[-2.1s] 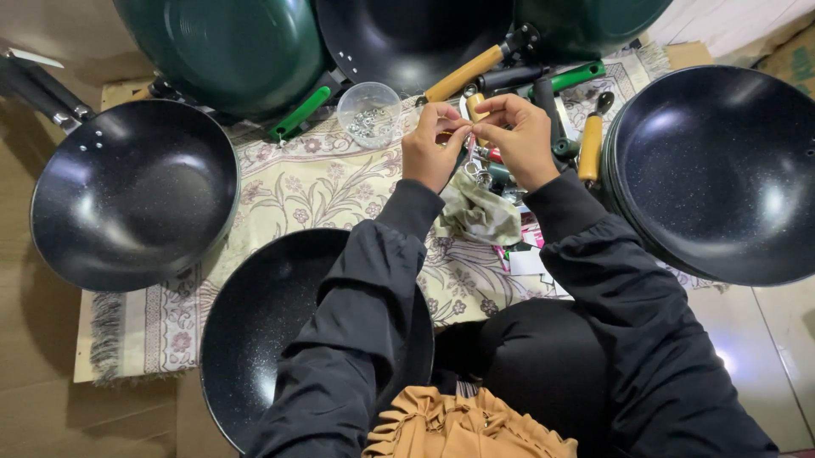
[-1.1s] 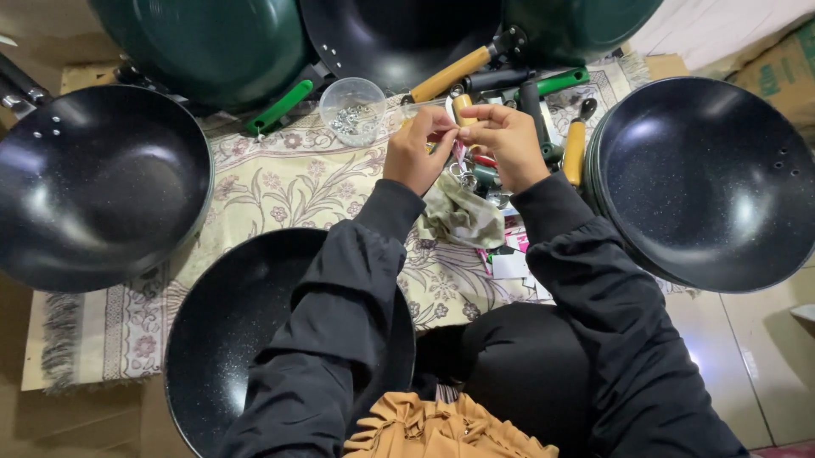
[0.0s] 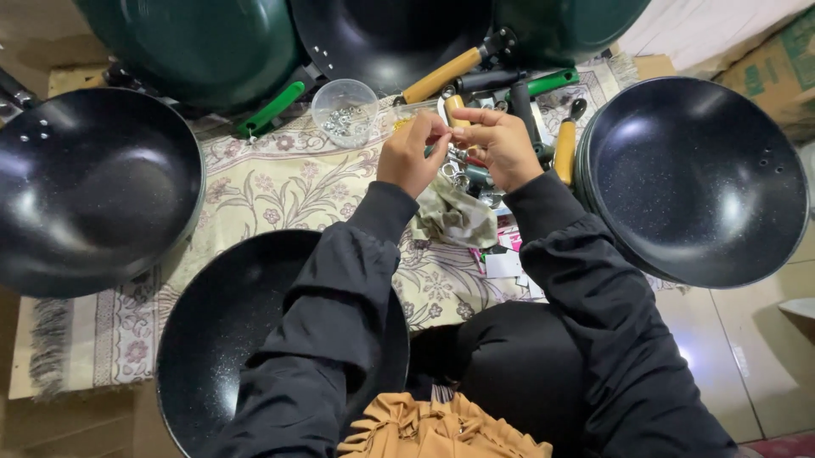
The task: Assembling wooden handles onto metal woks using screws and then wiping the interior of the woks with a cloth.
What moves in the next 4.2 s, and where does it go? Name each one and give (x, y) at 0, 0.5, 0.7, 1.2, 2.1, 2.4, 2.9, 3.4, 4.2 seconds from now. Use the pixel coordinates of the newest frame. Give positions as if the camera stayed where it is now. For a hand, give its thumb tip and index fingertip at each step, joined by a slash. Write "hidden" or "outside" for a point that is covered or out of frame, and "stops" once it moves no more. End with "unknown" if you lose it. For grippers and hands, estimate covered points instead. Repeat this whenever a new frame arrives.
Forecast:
right hand: (453, 134)/(456, 112) (448, 131)/(453, 113) (448, 134)/(455, 111) (453, 135)/(457, 112) (453, 132)/(457, 109) (455, 130)/(459, 110) (444, 139)/(450, 117) (445, 135)/(450, 126) (449, 133)/(454, 134)

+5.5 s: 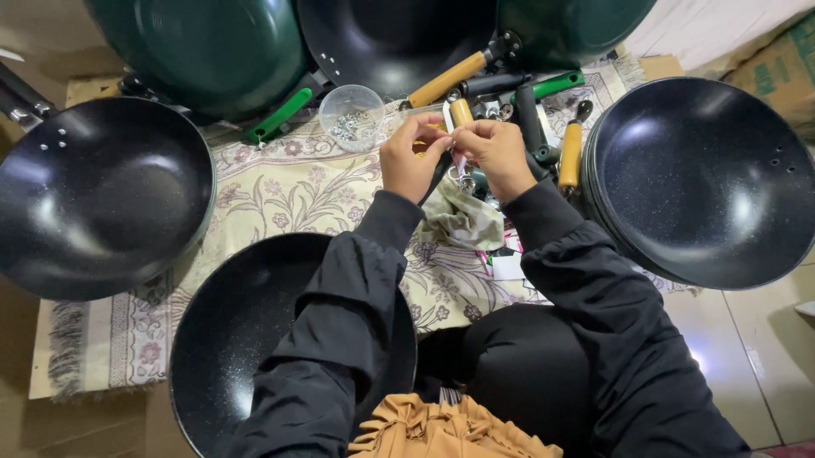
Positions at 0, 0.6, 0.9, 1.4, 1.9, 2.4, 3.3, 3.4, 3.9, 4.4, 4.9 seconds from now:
left hand: (449, 139)/(437, 124) (447, 141)/(446, 136) (445, 142)/(442, 141) stops

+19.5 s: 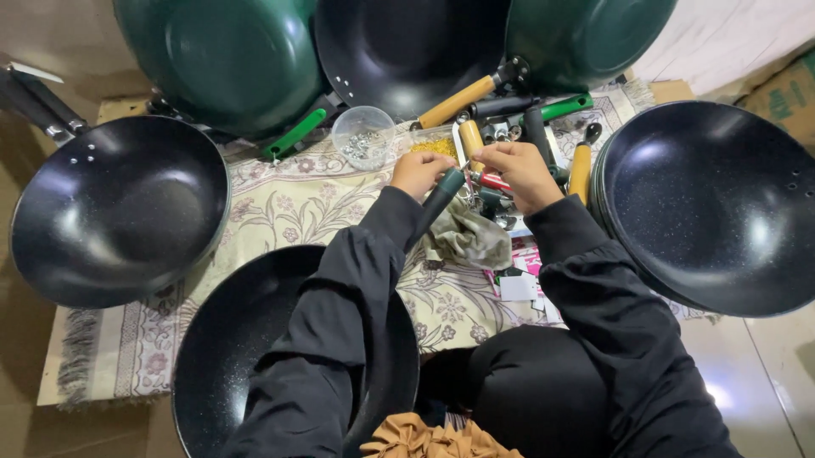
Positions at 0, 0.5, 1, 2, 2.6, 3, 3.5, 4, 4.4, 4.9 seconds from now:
left hand: (454, 162)/(452, 163) (460, 150)/(461, 147) (467, 156)/(467, 149) (470, 154)/(470, 152) (472, 153)/(469, 156) (467, 153)/(466, 154) (468, 152)/(466, 156) (466, 154)/(460, 162) (464, 156)/(461, 164) (464, 157)/(461, 154)

